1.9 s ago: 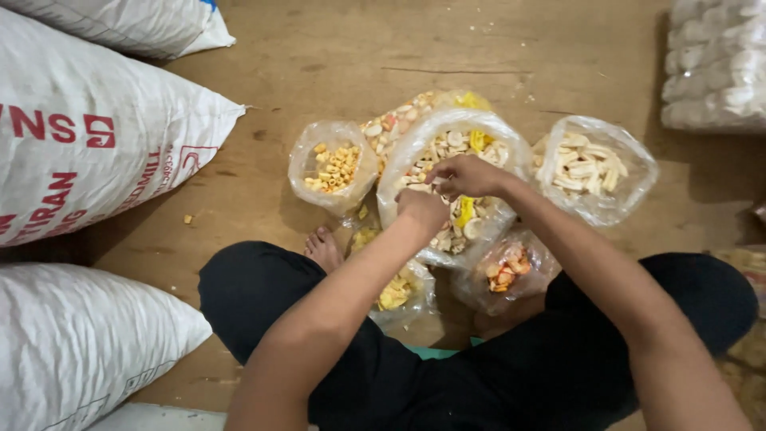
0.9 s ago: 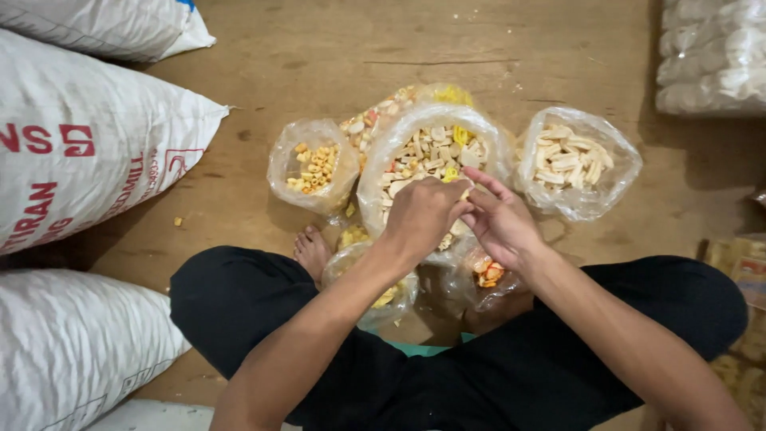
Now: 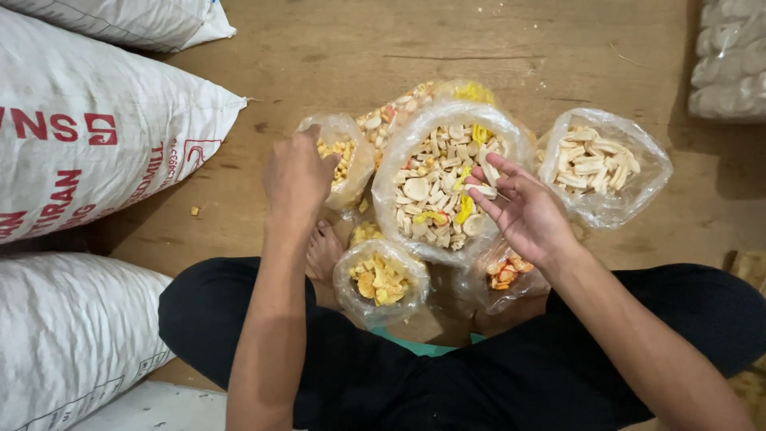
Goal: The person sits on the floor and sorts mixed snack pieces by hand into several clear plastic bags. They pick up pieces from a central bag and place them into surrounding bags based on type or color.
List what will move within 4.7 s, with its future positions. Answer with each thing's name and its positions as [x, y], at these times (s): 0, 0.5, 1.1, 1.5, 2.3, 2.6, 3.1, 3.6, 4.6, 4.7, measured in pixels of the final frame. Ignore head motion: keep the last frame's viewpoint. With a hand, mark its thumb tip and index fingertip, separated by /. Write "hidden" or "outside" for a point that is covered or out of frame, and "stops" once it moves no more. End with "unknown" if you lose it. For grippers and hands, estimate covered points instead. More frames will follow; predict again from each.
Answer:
bunch of white stick crackers: [485, 180] [466, 197] [468, 199] [469, 200] [466, 195] [467, 193] [474, 189] [600, 154] [619, 160] [608, 159]
left hand: [333, 160]/[318, 132] [454, 219]/[459, 173] [461, 221]/[480, 176] [461, 214]/[477, 182] [454, 206]/[460, 186] [452, 207]/[460, 184] [450, 202]/[463, 186] [447, 192]/[457, 179] [461, 159]/[454, 147] [451, 148]/[446, 143]
right hand: [501, 183]/[491, 156] [478, 197]/[477, 175] [473, 204]/[478, 184] [475, 203]/[475, 183] [473, 202]/[475, 182] [476, 206]/[477, 181] [486, 205]/[487, 178] [591, 158]/[595, 139] [609, 163]/[613, 150] [595, 167]/[604, 149]

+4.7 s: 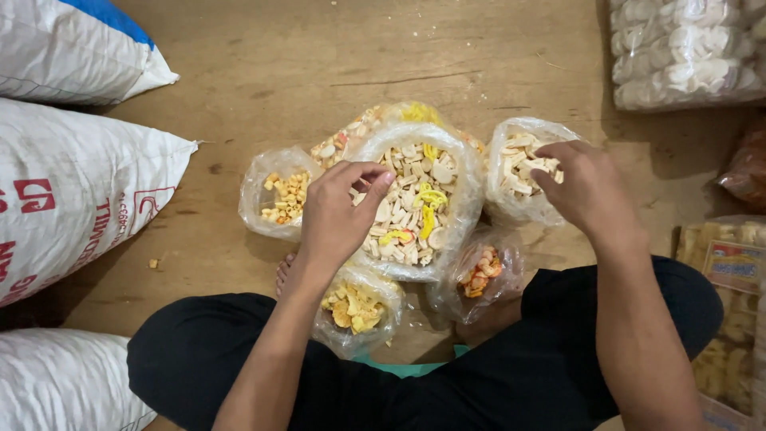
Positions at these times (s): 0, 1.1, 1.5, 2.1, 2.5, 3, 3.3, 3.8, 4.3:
left hand: [392, 177]/[389, 171] [345, 224]/[345, 219] [357, 226]/[362, 219] [399, 248]/[402, 250] [394, 247]/[396, 256] [394, 247]/[400, 255] [393, 247]/[400, 257] [387, 252]/[394, 262] [387, 250]/[393, 259]
right hand: [534, 174]/[540, 156] [381, 201]/[384, 187] [388, 214]/[393, 205] [401, 237]/[403, 224] [401, 179]/[397, 159] [379, 180]/[385, 177] [383, 177]/[389, 176] [400, 176]/[402, 180] [388, 176]/[390, 174]

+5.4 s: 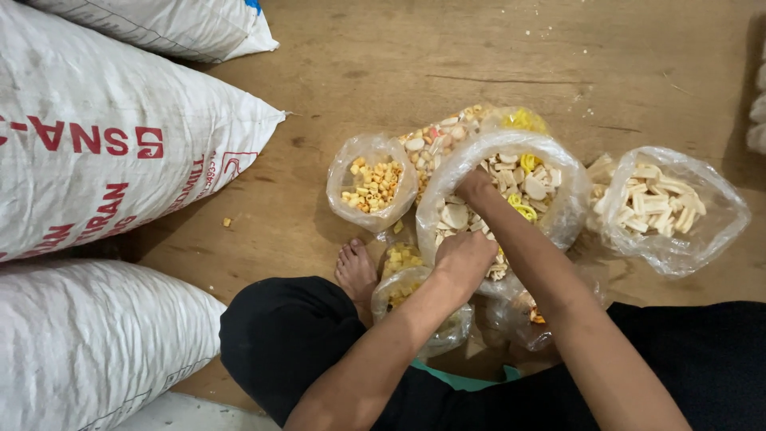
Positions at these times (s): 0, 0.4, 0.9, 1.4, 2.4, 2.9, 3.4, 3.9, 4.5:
small yellow snack pieces: hidden hidden hidden [543, 262] [448, 203] hidden hidden hidden hidden
left hand: [470, 260]/[474, 269] [473, 255]/[477, 259] [393, 192]/[392, 185] [526, 276]/[538, 252] [450, 220]/[450, 200] [490, 238]/[503, 213] [530, 256]/[537, 241] [404, 198]/[396, 159] [529, 266]/[535, 248]
right hand: [438, 184]/[445, 183] [463, 188]/[470, 186] [510, 217]/[510, 211] [551, 277]/[549, 256] [563, 243]/[555, 228] [555, 246]/[549, 227] [541, 248]/[541, 228] [580, 218]/[563, 214] [549, 224]/[533, 227]

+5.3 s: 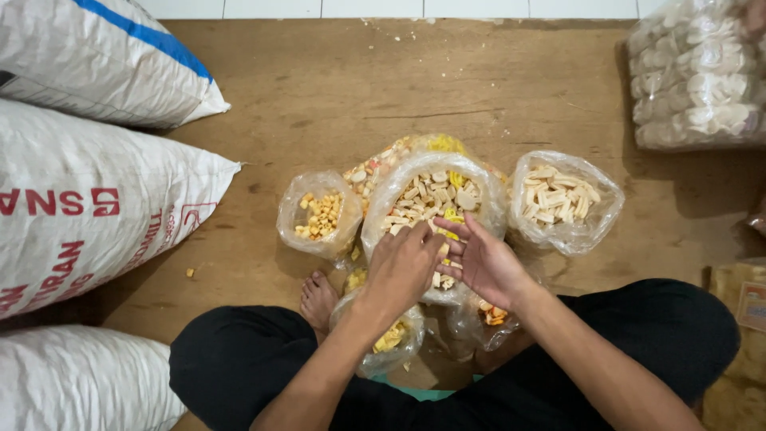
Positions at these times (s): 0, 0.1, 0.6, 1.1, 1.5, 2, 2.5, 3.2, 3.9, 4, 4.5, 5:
curly yellow cracker: hidden hidden [448, 221] [448, 221] [447, 218] [423, 231] [435, 225] [443, 231] [425, 248] [424, 256] [416, 241] [416, 241]
left hand: [440, 259]/[440, 245] [407, 240]/[408, 227] [303, 215]/[291, 189] [410, 251]/[414, 228] [388, 257]/[388, 236] [415, 246]/[419, 229] [422, 230]/[426, 221] [427, 234]/[434, 227] [429, 253]/[426, 230] [406, 258]/[404, 230] [398, 271]/[396, 258] [398, 273]/[397, 265]
right hand: [466, 211]/[430, 220] [470, 207]/[435, 215] [479, 204]/[446, 209] [438, 232]/[434, 210] [453, 235]/[450, 220] [425, 244]/[431, 231] [449, 241]/[445, 225] [456, 235]/[447, 227] [437, 255]/[431, 246] [437, 257]/[434, 247] [449, 264]/[441, 249] [454, 230]/[449, 200]

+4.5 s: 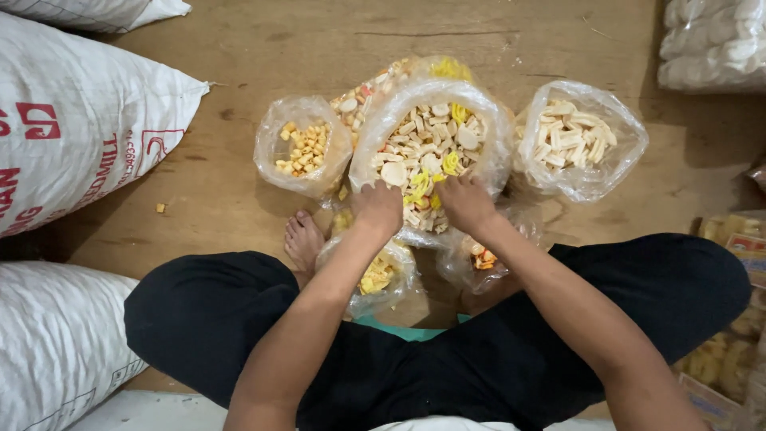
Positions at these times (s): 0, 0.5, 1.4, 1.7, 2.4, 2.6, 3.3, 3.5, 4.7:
round white cracker: hidden hidden hidden [433, 144] [587, 140] hidden hidden hidden hidden
round white cracker: hidden hidden hidden hidden [473, 181] [477, 177] [496, 199] [559, 158] hidden
left hand: [393, 214]/[391, 200] [393, 216]/[392, 207] [401, 192]/[394, 175] [433, 153]/[420, 128] [476, 180]/[467, 165] [485, 190]/[464, 163] [505, 213]/[481, 172] [482, 185]/[462, 162] [429, 185]/[398, 178]
right hand: [446, 207]/[438, 192] [456, 171]/[452, 137] [425, 172]/[424, 144] [426, 167]/[431, 129] [600, 149]/[618, 112] [604, 164]/[615, 126] [483, 234]/[479, 174] [539, 184]/[560, 130] [445, 219]/[445, 214]

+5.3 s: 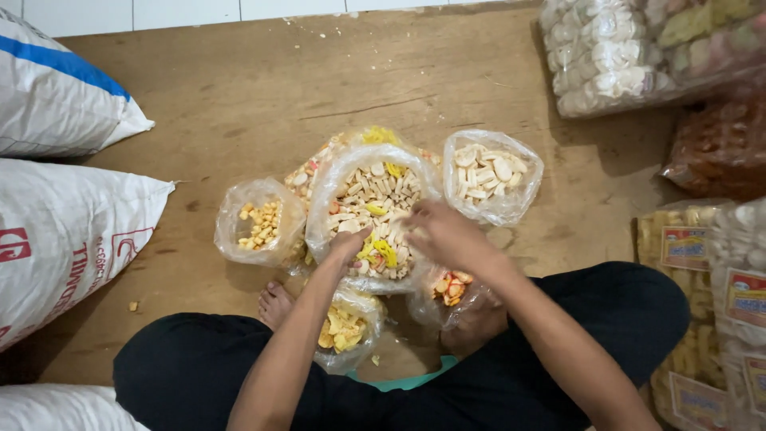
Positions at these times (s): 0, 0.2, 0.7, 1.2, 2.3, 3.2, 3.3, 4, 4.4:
round white cracker: hidden hidden hidden [401, 227] [488, 180] [479, 177] stops
left hand: [373, 229]/[354, 237] [377, 227]/[355, 238] [378, 223]/[351, 233] [423, 250]/[395, 239] [343, 226]/[351, 216] [348, 210]/[337, 211] [348, 209]/[337, 210] [364, 242]/[340, 241] [349, 229]/[336, 236]
right hand: [409, 243]/[406, 231] [473, 201]/[466, 174] [469, 232]/[462, 203] [422, 263]/[401, 212] [479, 203]/[468, 149] [398, 245]/[390, 234] [396, 246]/[388, 236] [365, 165]/[384, 166] [347, 219]/[348, 207]

